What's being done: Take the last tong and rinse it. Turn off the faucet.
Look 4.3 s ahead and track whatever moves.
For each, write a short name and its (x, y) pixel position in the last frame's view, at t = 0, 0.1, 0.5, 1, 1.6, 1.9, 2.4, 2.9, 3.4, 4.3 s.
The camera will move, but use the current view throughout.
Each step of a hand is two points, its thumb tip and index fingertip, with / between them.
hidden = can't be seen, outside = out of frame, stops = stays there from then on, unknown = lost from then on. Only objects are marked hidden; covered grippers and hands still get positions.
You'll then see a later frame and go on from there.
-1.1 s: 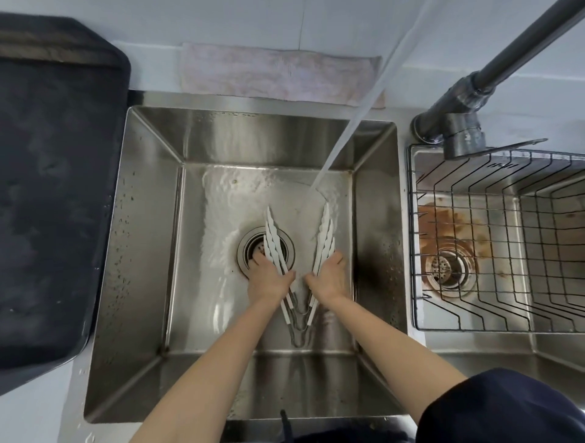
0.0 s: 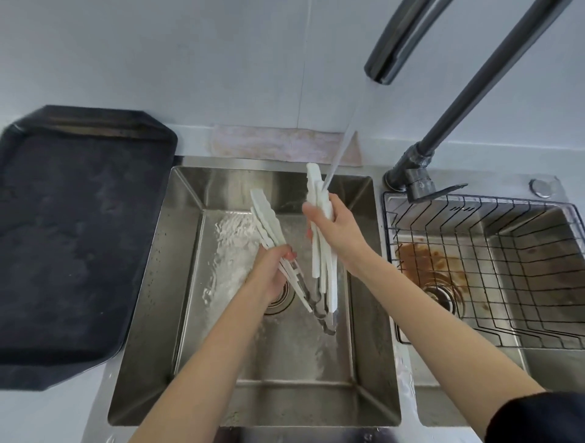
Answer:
bunch of white tongs: (302, 251) (302, 252) (313, 255) (337, 253) (341, 254) (339, 245) (295, 234) (292, 236) (302, 239) (307, 255)
left hand: (293, 263)/(294, 248) (295, 262)/(296, 242) (302, 239)/(299, 231) (319, 194)/(325, 198) (336, 177)/(338, 180) (326, 197)/(323, 179) (265, 196)/(265, 195) (250, 197)/(251, 201) (261, 194)/(262, 198) (271, 204)/(271, 208)
right hand: (301, 204)/(306, 203) (303, 203)/(307, 206) (322, 215)/(325, 216) (374, 206)/(365, 210) (379, 209)/(368, 209) (369, 209)/(365, 204) (305, 196)/(307, 194) (308, 190)/(320, 180) (449, 188)/(469, 170) (320, 244)/(349, 218)

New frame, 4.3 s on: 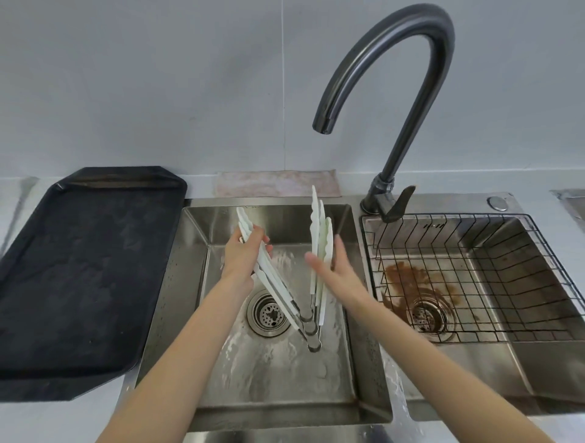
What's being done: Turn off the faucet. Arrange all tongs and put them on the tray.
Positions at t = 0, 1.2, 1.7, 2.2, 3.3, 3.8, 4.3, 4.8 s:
bunch of white tongs: (294, 268) (297, 271) (295, 268) (274, 266) (132, 239) (128, 247) (127, 248) (125, 242)
left hand: (262, 228)/(263, 230) (284, 263)/(287, 271) (283, 268)/(284, 260) (259, 267)/(258, 261) (120, 231)/(120, 230) (116, 244)/(117, 241) (112, 251)/(87, 232) (117, 260)/(109, 235)
right hand: (303, 255)/(329, 236) (305, 259)/(306, 267) (303, 268)/(303, 265) (278, 275)/(282, 263) (144, 234)/(151, 234) (150, 233)/(154, 238) (145, 237)/(159, 212) (132, 259)/(142, 225)

